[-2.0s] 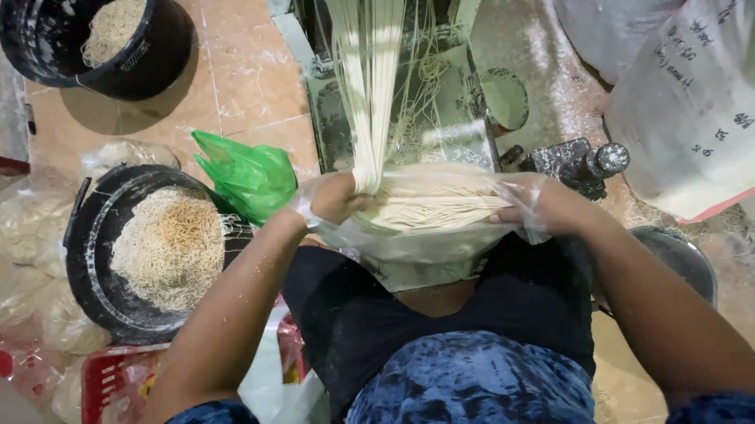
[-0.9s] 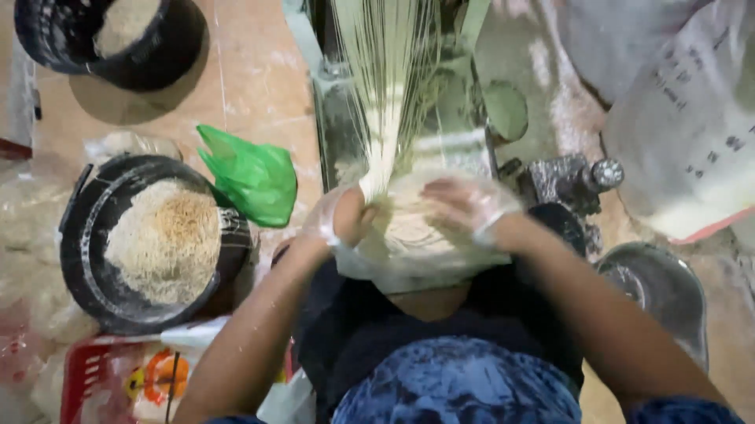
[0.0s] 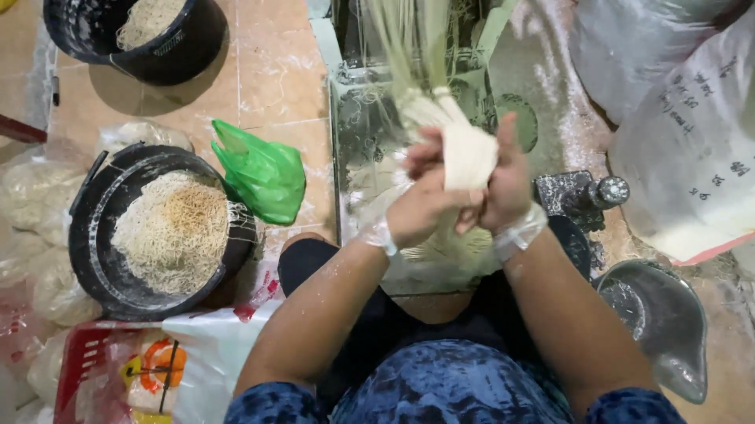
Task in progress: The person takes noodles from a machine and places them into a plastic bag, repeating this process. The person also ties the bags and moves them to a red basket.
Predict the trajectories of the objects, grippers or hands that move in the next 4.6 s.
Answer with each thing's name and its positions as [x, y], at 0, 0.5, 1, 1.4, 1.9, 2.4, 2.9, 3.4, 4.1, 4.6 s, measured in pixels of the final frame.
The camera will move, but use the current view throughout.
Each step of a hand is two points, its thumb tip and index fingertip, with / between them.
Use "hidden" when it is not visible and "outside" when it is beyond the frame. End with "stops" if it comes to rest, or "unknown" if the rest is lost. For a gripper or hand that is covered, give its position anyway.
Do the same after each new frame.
clear plastic bag filled with noodles: [439, 250] [417, 236] [448, 234] [434, 226] [430, 227] [431, 226] [457, 210] [436, 229] [447, 231] [480, 246]
bunch of long raw noodles: [466, 153] [458, 140] [419, 127] [425, 134] [383, 160] [386, 168] [394, 162] [391, 168] [398, 166] [437, 145]
left hand: [478, 193]/[471, 200] [380, 212]/[383, 183] [387, 66]/[426, 55] [382, 48]/[388, 49] [395, 158]/[396, 158] [379, 201]/[372, 181] [395, 187]/[374, 174] [380, 199]/[370, 188] [406, 215]/[405, 224] [498, 225]/[509, 179]
right hand: [492, 130]/[434, 139] [445, 134]/[442, 134] [423, 186]/[434, 193] [490, 221]/[477, 203] [497, 246]/[502, 228] [477, 214]/[466, 185] [521, 167]/[494, 160] [523, 245]/[477, 233] [408, 227]/[407, 229] [581, 231]/[578, 243]

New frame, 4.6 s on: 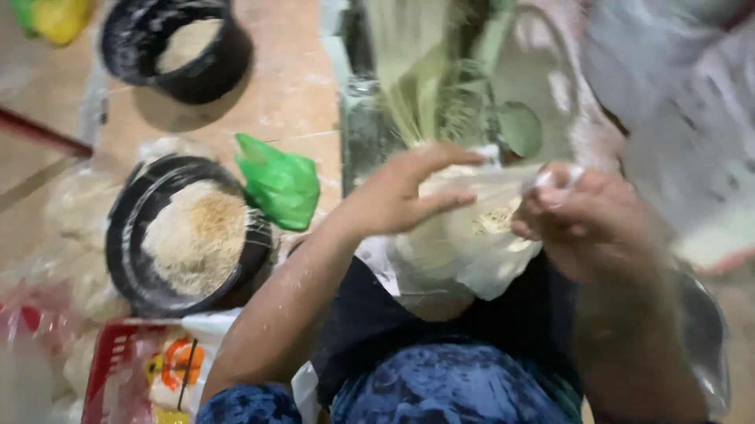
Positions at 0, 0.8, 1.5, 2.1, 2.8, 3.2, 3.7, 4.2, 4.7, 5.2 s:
clear plastic bag filled with noodles: [472, 233] outside outside [724, 320] [724, 320] [724, 320] [724, 320] [724, 320] [739, 331] outside
bunch of long raw noodles: [419, 130] [632, 261] [638, 278] [655, 293] [565, 263] [570, 236] [541, 206] [603, 295] [601, 294] [652, 307]
left hand: [474, 199]/[487, 161] [587, 268]/[582, 262] [613, 296]/[596, 280] [656, 310]/[644, 294] [523, 243]/[558, 230] [550, 235]/[597, 177] [475, 144]/[485, 109] [580, 303]/[587, 286] [551, 298]/[549, 286] [631, 320]/[634, 300]
right hand: [546, 200]/[544, 211] outside [747, 339]/[752, 371] [651, 316]/[693, 258] [597, 308]/[586, 286] [588, 285]/[584, 271] [602, 303]/[595, 292] [608, 314]/[604, 279] [681, 330]/[693, 317] [680, 335]/[711, 298]

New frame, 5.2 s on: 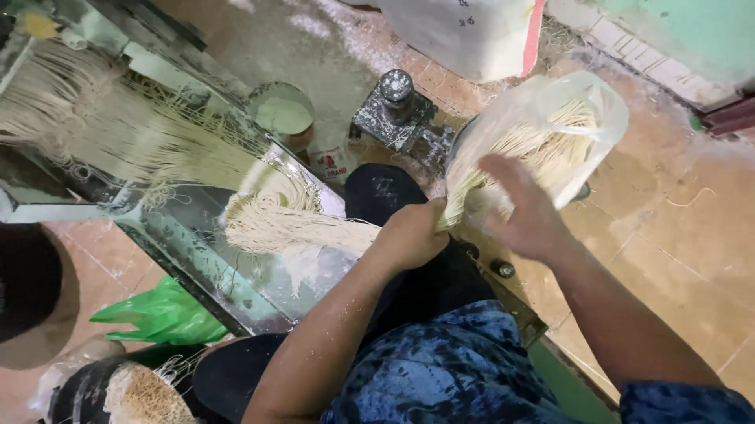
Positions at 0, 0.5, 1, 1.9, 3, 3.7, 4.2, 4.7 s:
clear plastic bag filled with noodles: [540, 144] [540, 144] [540, 144] [526, 152] [534, 145] [484, 158] [179, 392] [159, 417]
bunch of long raw noodles: [451, 210] [437, 215] [415, 209] [509, 179] hidden hidden hidden hidden
left hand: [445, 236]/[444, 208] [425, 244]/[427, 219] [399, 201]/[399, 201] [488, 259]/[507, 225] [497, 252]/[515, 240] [239, 143]/[362, 75] [228, 221]/[236, 225] [200, 381]/[205, 368]
right hand: [485, 214]/[477, 169] [459, 221]/[435, 195] [413, 213]/[410, 201] [511, 133]/[525, 143] [605, 87]/[620, 87] outside [207, 385]/[198, 384] [175, 363]/[200, 358]

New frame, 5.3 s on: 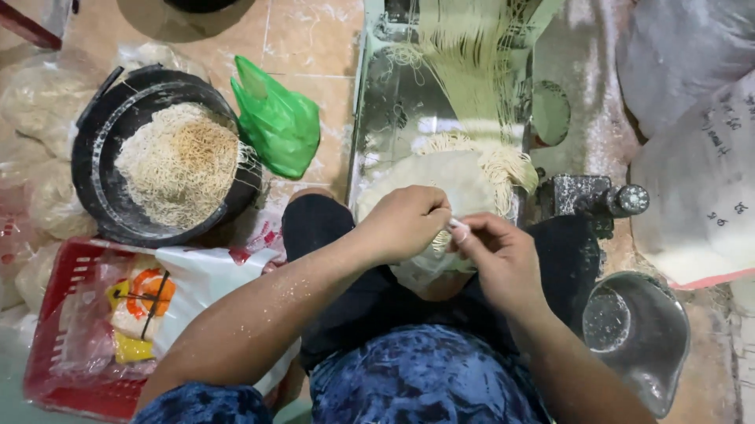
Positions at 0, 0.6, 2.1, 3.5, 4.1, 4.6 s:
clear plastic bag filled with noodles: [434, 212] [430, 217] [427, 206] [452, 189] outside outside
left hand: [445, 212]/[440, 227] [376, 207]/[376, 202] [426, 217]/[426, 219] [369, 104]/[363, 133] outside [283, 125]/[286, 113]
right hand: [449, 231]/[451, 233] [491, 213]/[504, 229] [432, 221]/[430, 215] unknown

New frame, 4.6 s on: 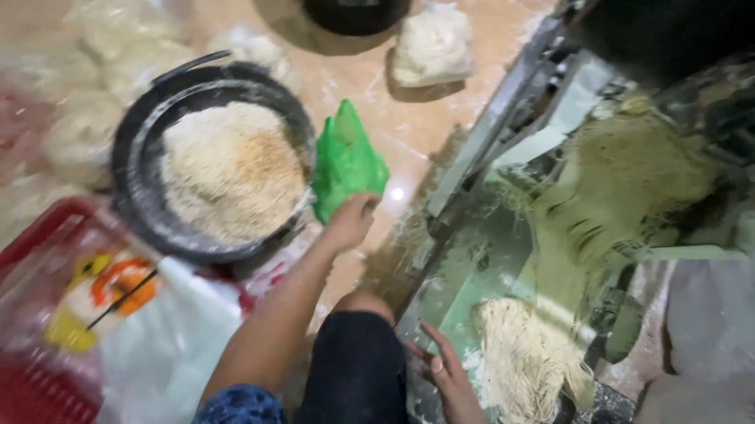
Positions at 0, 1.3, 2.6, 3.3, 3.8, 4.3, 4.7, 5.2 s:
empty clear plastic bag: hidden [158, 375] [166, 388] outside [382, 390] [386, 383] [391, 408] [381, 413]
left hand: [368, 213]/[376, 200] [232, 333]/[239, 339] [163, 337]/[158, 345] outside [280, 417]/[259, 385] [309, 385]/[296, 382] [314, 374]/[320, 363] [304, 339]/[301, 336]
right hand: [438, 360]/[424, 329] [405, 414]/[407, 388] [411, 403]/[416, 376] outside/[315, 389] outside outside outside outside

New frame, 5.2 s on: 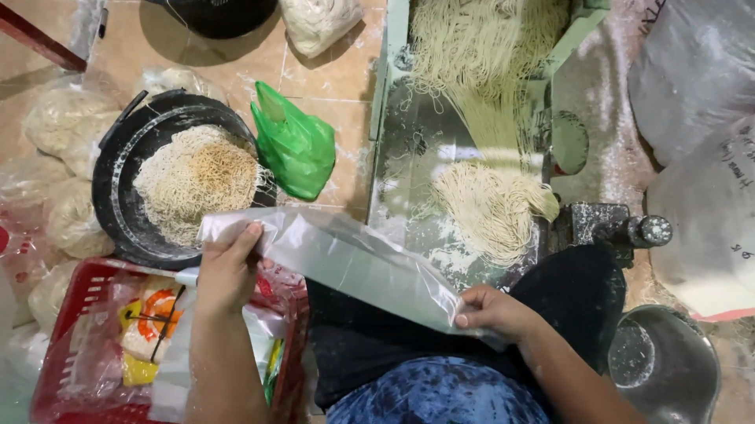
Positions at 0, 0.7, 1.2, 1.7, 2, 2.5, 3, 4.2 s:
empty clear plastic bag: [348, 261] [412, 240] [398, 242] [404, 249] [409, 242] [431, 245] [480, 252] [448, 232]
left hand: [258, 227]/[258, 230] [417, 242]/[419, 238] [485, 286]/[479, 272] [499, 284]/[490, 276] [497, 283]/[486, 277] [499, 254]/[500, 250] [482, 195]/[497, 186] [393, 151]/[408, 137]
right hand: [450, 323]/[453, 321] [464, 279]/[473, 299] [496, 258]/[496, 297] [502, 252]/[498, 292] [499, 251]/[509, 293] [522, 244]/[523, 247] [503, 292]/[490, 278] [513, 250]/[512, 243]

